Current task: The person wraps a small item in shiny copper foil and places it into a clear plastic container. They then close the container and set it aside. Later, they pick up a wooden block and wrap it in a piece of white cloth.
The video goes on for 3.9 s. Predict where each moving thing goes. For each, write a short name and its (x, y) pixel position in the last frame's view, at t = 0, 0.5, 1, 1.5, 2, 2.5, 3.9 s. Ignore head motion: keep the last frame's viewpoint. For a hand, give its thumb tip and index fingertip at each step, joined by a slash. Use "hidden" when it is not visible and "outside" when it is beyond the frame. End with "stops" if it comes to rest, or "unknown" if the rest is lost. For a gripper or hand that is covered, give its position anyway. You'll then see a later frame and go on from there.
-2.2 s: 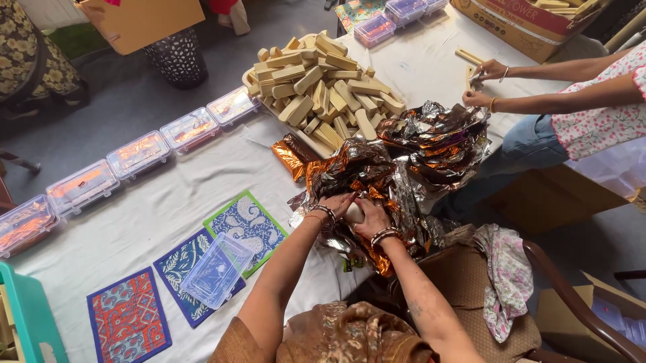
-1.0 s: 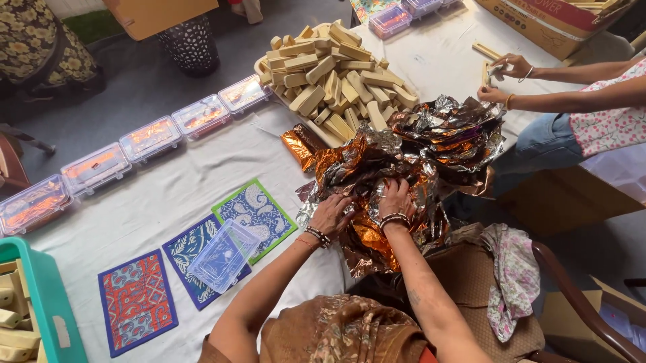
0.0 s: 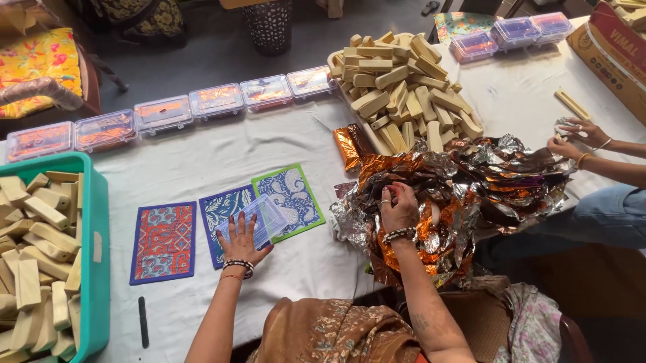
clear plastic container with hinged lid: (256, 224) (260, 226) (263, 224) (257, 216) (250, 215) (250, 241) (248, 233)
crumpled heap of copper and silver foil sheets: (409, 214) (417, 224) stops
left hand: (274, 252)/(254, 215) (264, 256)/(255, 219) (261, 258)/(249, 220) (248, 232)/(227, 207) (218, 233)/(219, 224) (232, 247)/(232, 224) (225, 236)/(219, 221)
right hand: (386, 191)/(390, 189) (314, 227)/(315, 221) (287, 220)/(294, 205) (279, 207)/(302, 192) (281, 210)/(284, 201) (263, 217)/(263, 210) (350, 163)/(360, 149)

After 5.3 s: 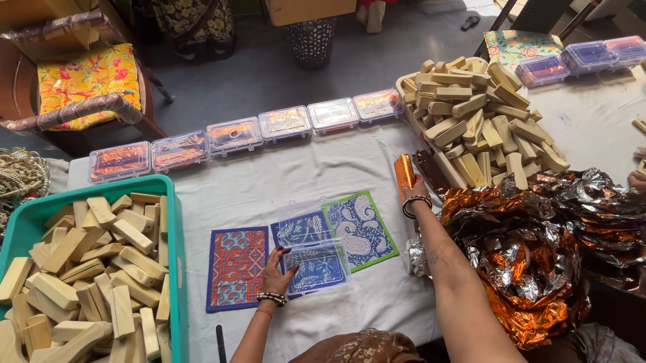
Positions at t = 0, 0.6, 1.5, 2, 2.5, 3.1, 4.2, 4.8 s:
folded shiny copper foil packet: (405, 172) (317, 247) (310, 277) (309, 281) (323, 267) (333, 262) (332, 267) (328, 279)
folded dark brown foil packet: (431, 172) (431, 172) (431, 172) (431, 172) (431, 172) (431, 163) (409, 170) (340, 211)
left hand: (298, 265)/(288, 249) (299, 260)/(290, 248) (303, 274)/(303, 257) (308, 287)/(305, 261) (301, 270)/(302, 266) (312, 274)/(309, 269) (316, 276)/(311, 269) (320, 286)/(330, 279)
right hand: (402, 189)/(416, 174) (337, 247)/(329, 232) (327, 266)/(322, 259) (329, 272)/(323, 259) (355, 220)/(357, 218) (427, 178)/(433, 171) (410, 175)/(416, 165) (348, 217)/(344, 201)

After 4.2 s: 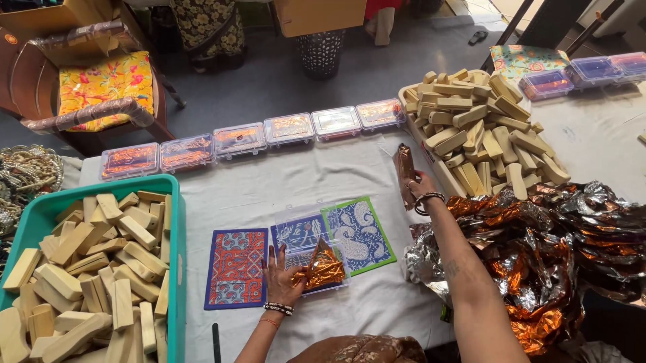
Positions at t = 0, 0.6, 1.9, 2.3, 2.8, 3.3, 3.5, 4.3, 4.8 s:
folded shiny copper foil packet: (323, 268) (321, 273) (322, 279) (314, 283) (316, 283) hidden hidden hidden hidden
folded dark brown foil packet: (406, 175) (334, 215) (311, 259) (313, 268) (314, 269) (302, 274) (309, 273) (318, 274) (316, 273)
left hand: (309, 277)/(305, 270) (313, 288)/(323, 281) (311, 274)/(311, 260) (305, 271)/(308, 258) (307, 271)/(307, 259) (267, 228)/(269, 225) (256, 228)/(278, 225) (303, 274)/(296, 256) (304, 281)/(294, 259)
right hand: (406, 181)/(413, 171) (342, 220)/(339, 204) (320, 242)/(323, 250) (317, 257)/(325, 250) (323, 265)/(324, 251) (315, 274)/(315, 263) (335, 255)/(335, 246) (338, 274)/(338, 253) (357, 257)/(355, 252)

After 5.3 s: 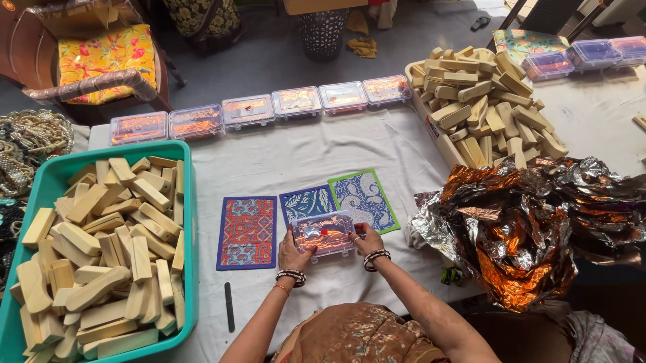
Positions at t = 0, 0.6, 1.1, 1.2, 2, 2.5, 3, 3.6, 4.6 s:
clear plastic container with hinged lid: (324, 235) (327, 226) (321, 215) (322, 216) (322, 219) stops
folded dark brown foil packet: (324, 236) (327, 228) (322, 216) (323, 217) hidden hidden hidden hidden hidden
small white cloth: hidden hidden hidden hidden (303, 235) (304, 231) (335, 214) (345, 213) (335, 212)
left hand: (315, 247)/(286, 225) (313, 229)/(297, 213) (311, 224)/(287, 214) (310, 226)/(293, 210) (309, 236)/(288, 209) (314, 239)/(289, 210) (323, 244)/(290, 212) (324, 246)/(289, 212) (315, 242)/(288, 211)
right hand: (349, 232)/(353, 227) (364, 227)/(368, 221) (392, 236)/(394, 220) (399, 239)/(399, 222) (304, 231)/(301, 215) (299, 233)/(297, 213) (328, 202)/(330, 183) (333, 209)/(332, 190) (308, 224)/(307, 203)

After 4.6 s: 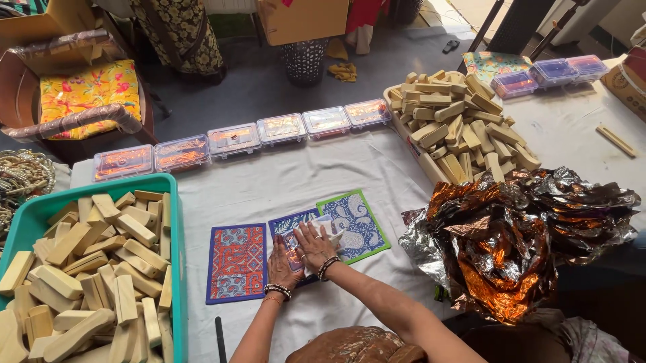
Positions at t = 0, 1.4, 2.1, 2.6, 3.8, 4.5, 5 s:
small white cloth: (325, 234) (324, 230) (337, 229) (332, 234) (327, 239) (330, 234) (337, 222)
left hand: (307, 265)/(278, 236) (313, 269)/(277, 236) (303, 246)/(288, 237) (292, 247)/(291, 240) (293, 246)/(295, 240) stops
right hand: (298, 248)/(296, 227) (305, 236)/(305, 217) (325, 241)/(323, 222) (314, 244)/(311, 226) (301, 253)/(298, 231) (304, 244)/(303, 224) (320, 229)/(322, 211)

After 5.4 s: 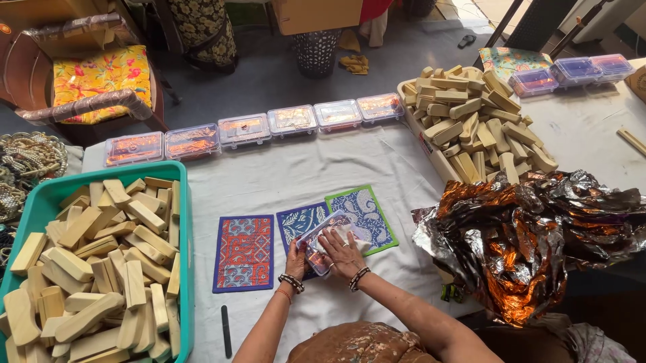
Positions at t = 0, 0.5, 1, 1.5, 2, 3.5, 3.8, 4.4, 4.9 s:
small white cloth: (345, 239) (331, 236) (353, 223) (359, 234) (338, 240) (345, 236) (357, 219) (368, 225) (355, 238)
right hand: (323, 254)/(320, 234) (307, 250)/(305, 228) (327, 222)/(329, 204) (335, 240)/(332, 220) (313, 257)/(308, 236) (322, 255)/(317, 233) (328, 225)/(329, 205) (338, 227)/(337, 208) (324, 255)/(319, 233)

